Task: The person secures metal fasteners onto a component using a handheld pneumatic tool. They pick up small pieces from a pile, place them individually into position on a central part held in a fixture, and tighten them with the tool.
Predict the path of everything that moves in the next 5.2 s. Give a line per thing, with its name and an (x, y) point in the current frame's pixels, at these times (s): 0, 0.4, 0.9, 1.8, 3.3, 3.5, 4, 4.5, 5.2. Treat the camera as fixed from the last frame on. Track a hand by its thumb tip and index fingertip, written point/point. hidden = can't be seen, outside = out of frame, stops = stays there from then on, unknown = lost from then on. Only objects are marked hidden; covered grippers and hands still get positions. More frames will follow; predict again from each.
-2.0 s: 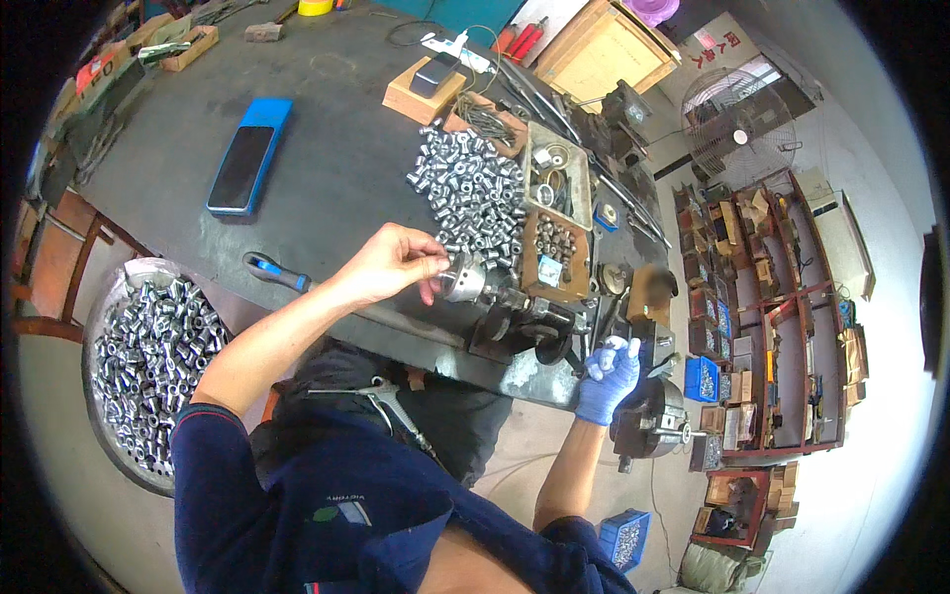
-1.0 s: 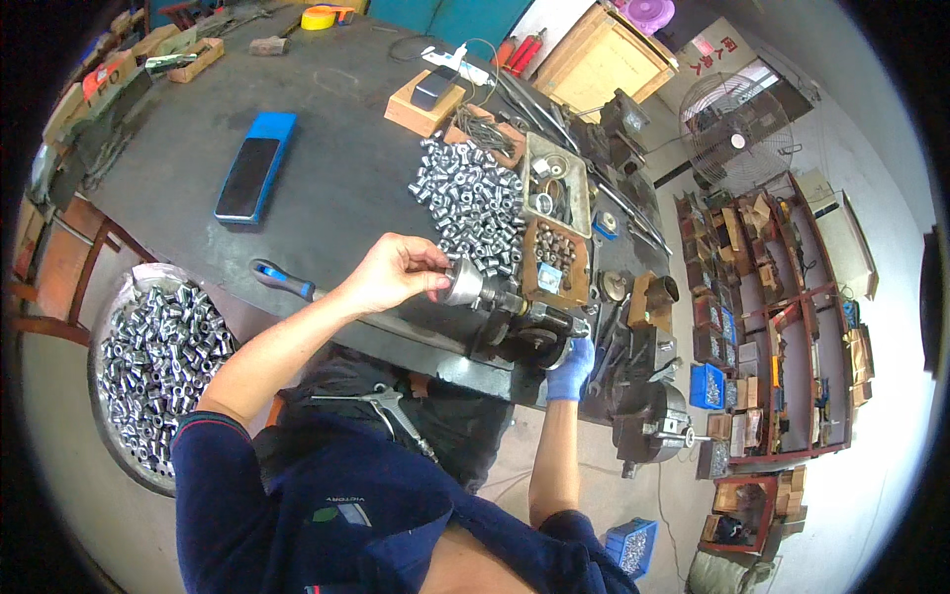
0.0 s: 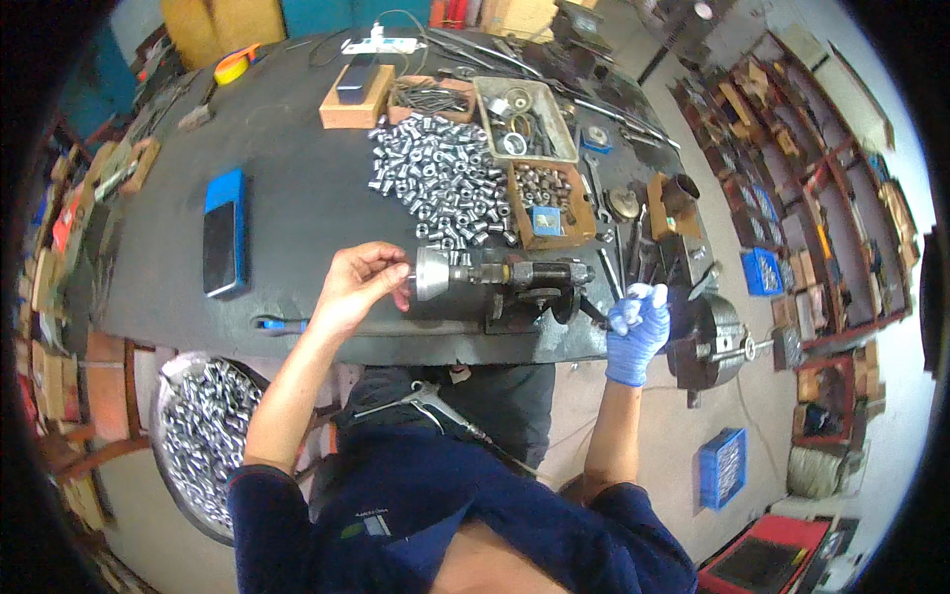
black hand crank: (619, 318) (595, 250) (598, 331) (590, 305) (622, 256) (602, 257) (603, 315) (623, 260) (615, 248)
silver drill chuck: (432, 275) (429, 269) (430, 273) (446, 270) (446, 267) (464, 258) (454, 266) (442, 269) (445, 269)
small silver fastener: (410, 275) (356, 299) hidden hidden hidden hidden hidden hidden hidden
small silver fastener: hidden hidden hidden (378, 222) (420, 273) (427, 266) (424, 270) (420, 269) (322, 301)
left hand: (406, 268)/(408, 265) (348, 298)/(348, 291) (250, 349)/(241, 338) (381, 232)/(375, 222) (417, 283)/(422, 260) (425, 278)/(428, 255) (421, 280)/(424, 263) (416, 261)/(419, 276) (314, 306)/(315, 300)
right hand: (663, 289)/(639, 293) (614, 218)/(603, 224) (633, 302)/(616, 305) (625, 281)/(604, 286) (668, 222)/(639, 232) (630, 225)/(609, 234) (631, 278)/(609, 287) (666, 231)/(644, 238) (651, 222)/(639, 226)

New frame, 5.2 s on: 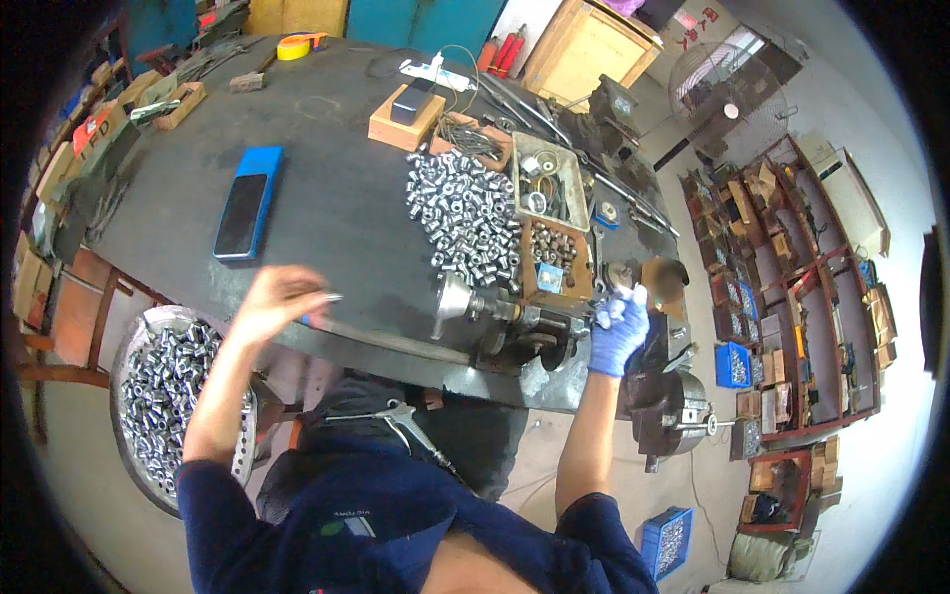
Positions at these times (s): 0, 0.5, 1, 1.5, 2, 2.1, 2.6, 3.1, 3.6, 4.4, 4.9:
silver air blow gun: (401, 416) (401, 416) (401, 416) (401, 416) (401, 416) (401, 416) (425, 415) (590, 298) (541, 232) (527, 269) (591, 273)
black hand crank: (604, 313) (572, 358) stops
pile of silver fasteners: (466, 212) (466, 212) (467, 226) (461, 219) (450, 219) (455, 219) (438, 222) (438, 222) (438, 222) (454, 218) (467, 219)
left hand: (325, 301)/(325, 296) (291, 284)/(284, 266) (495, 211)/(491, 186) (457, 227)/(459, 215) (418, 263)/(424, 243) (416, 265)/(420, 244) (329, 240)/(327, 235) (334, 199)/(328, 188) (382, 191)/(375, 178) (418, 301)/(428, 269) (424, 302)/(436, 282)
right hand: (641, 295)/(630, 297) (599, 339)/(586, 342) (592, 345)/(581, 349) (598, 347)/(583, 352) (479, 426)/(487, 420) (435, 438)/(450, 425) (427, 442)/(412, 444) (567, 327)/(562, 301) (533, 249)/(542, 261) (526, 284)/(536, 291) (577, 294)/(581, 289)

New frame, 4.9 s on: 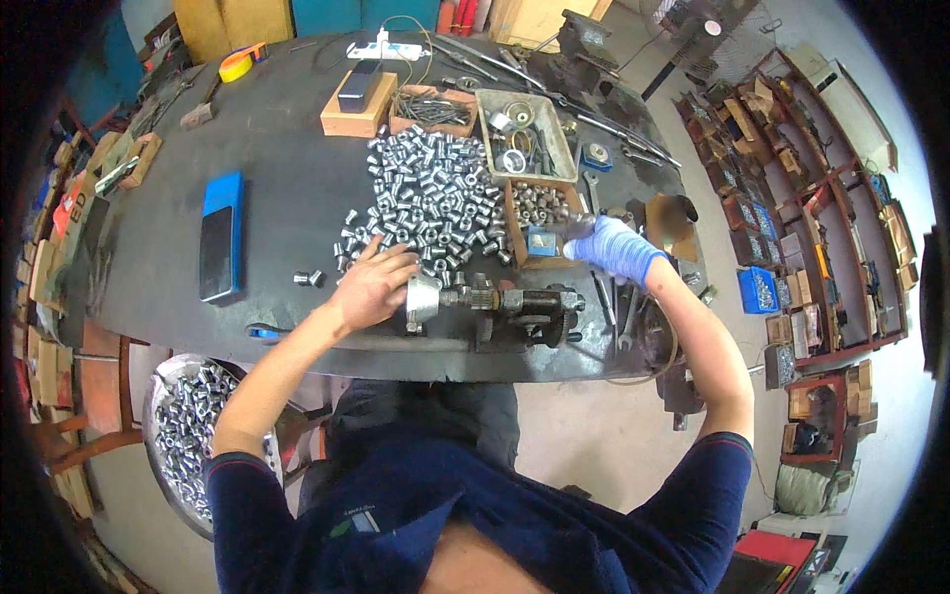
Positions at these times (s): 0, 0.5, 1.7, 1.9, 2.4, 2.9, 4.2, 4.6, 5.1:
silver air blow gun: (580, 230) (588, 226) (483, 218) (494, 217) (433, 202) (457, 200) (553, 230) (601, 233) (468, 344)
pile of silver fasteners: (430, 202) (428, 199) (421, 208) (417, 213) (405, 217) (393, 221) (410, 221) (411, 210) (411, 210)
left hand: (409, 295)/(417, 272) (484, 281)/(495, 251) (410, 210)/(420, 195) (384, 230)/(394, 219) (376, 206)/(375, 194) (326, 186)/(324, 182) (343, 212)/(344, 206) (315, 219)/(317, 215) (326, 232)/(327, 230)
right hand: (568, 256)/(574, 248) (580, 244)/(589, 239) (478, 239)/(501, 241) (494, 235)/(510, 230) (437, 226)/(454, 224) (460, 231)/(470, 224) (543, 251)/(557, 244) (587, 259)/(586, 248) (459, 375)/(493, 352)

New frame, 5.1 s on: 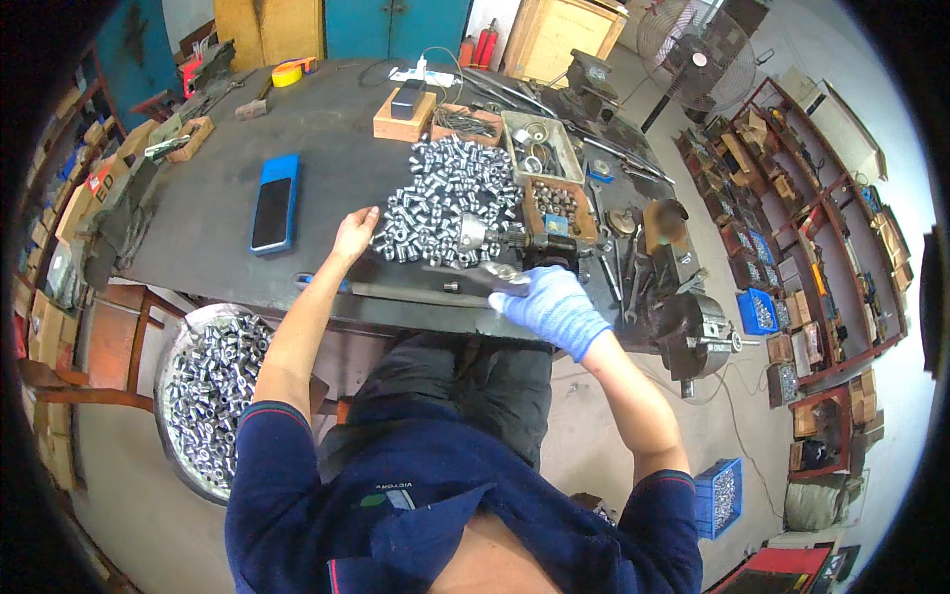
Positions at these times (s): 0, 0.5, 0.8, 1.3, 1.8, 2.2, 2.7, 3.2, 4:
silver air blow gun: (503, 278) (506, 365) (448, 384) (442, 363) stops
black hand crank: (581, 302) (581, 302) (581, 302) (581, 302) (596, 301) (596, 297) (594, 295) (593, 294) (603, 247)
small silver fastener: hidden hidden (356, 244) (378, 244) (457, 234) stops
left hand: (374, 209)/(372, 212) (369, 217)/(366, 212) (353, 251)/(357, 239) (381, 252)/(377, 240) (457, 234)/(460, 228) (459, 239)/(462, 232) (458, 233)/(461, 233) (454, 237)/(458, 240) (456, 241)/(458, 233)
right hand: (495, 301)/(522, 292) (497, 386)/(505, 384) (453, 397)/(464, 385) (583, 335)/(576, 333) (625, 273)/(605, 272) (625, 276)/(607, 280) (620, 272)/(606, 278) (619, 272)/(606, 278) (630, 217)/(615, 223)

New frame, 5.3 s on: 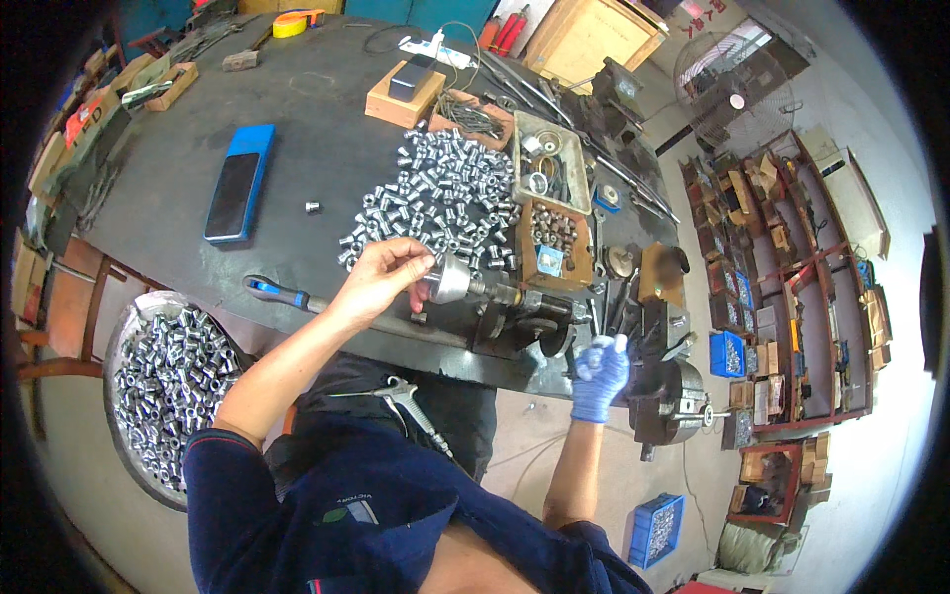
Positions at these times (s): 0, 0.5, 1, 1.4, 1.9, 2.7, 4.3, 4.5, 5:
black hand crank: (589, 362) (611, 311) (576, 339) (573, 350) (573, 352) (591, 362) (582, 355) (580, 354) (601, 288)
small silver fastener: (430, 275) (239, 310) hidden hidden hidden hidden hidden hidden hidden
small silver fastener: hidden hidden (345, 251) (349, 248) (433, 269) stops
left hand: (429, 260)/(433, 268) (237, 301)/(236, 301) (334, 266)/(333, 254) (356, 258)/(356, 247) (425, 275)/(433, 262) (430, 283)/(437, 266) (435, 277)/(442, 267) (434, 278)/(439, 267) (433, 260)/(425, 278)
right hand: (624, 339)/(604, 340) (649, 293)/(634, 296) (599, 320)/(587, 321) (603, 329)/(587, 334) (607, 329)/(590, 335) (626, 337)/(607, 343) (608, 331)/(594, 333) (608, 329)/(593, 336) (632, 264)/(619, 271)

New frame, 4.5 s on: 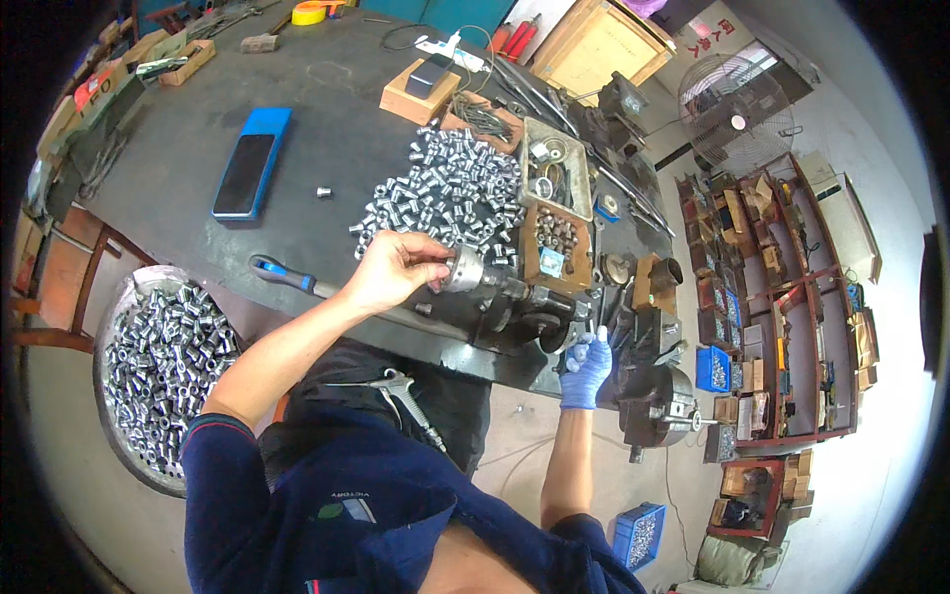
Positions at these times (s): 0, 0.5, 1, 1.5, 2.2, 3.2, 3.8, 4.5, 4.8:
black hand crank: (577, 355) (601, 292) (572, 333) (608, 355) (572, 353) (572, 354) (612, 307) (571, 358) (581, 367)
small silver fastener: (448, 263) (447, 261) (439, 263) (168, 341) hidden hidden hidden hidden hidden
small silver fastener: hidden hidden hidden hidden (362, 236) (448, 261) (445, 268) (450, 265) (443, 257)
left hand: (446, 269)/(452, 259) (448, 252)/(437, 269) (438, 251)/(439, 254) (170, 347)/(159, 338) (357, 258)/(356, 250) (442, 266)/(447, 258) (439, 279)/(448, 260) (452, 255)/(452, 263) (445, 248)/(442, 263)
right hand: (605, 332)/(591, 339) (632, 270)/(619, 276) (596, 312)/(584, 316) (644, 340)/(629, 345) (599, 334)/(585, 338) (603, 335)/(585, 339) (650, 286)/(633, 292) (601, 336)/(588, 342) (613, 346)/(595, 350)

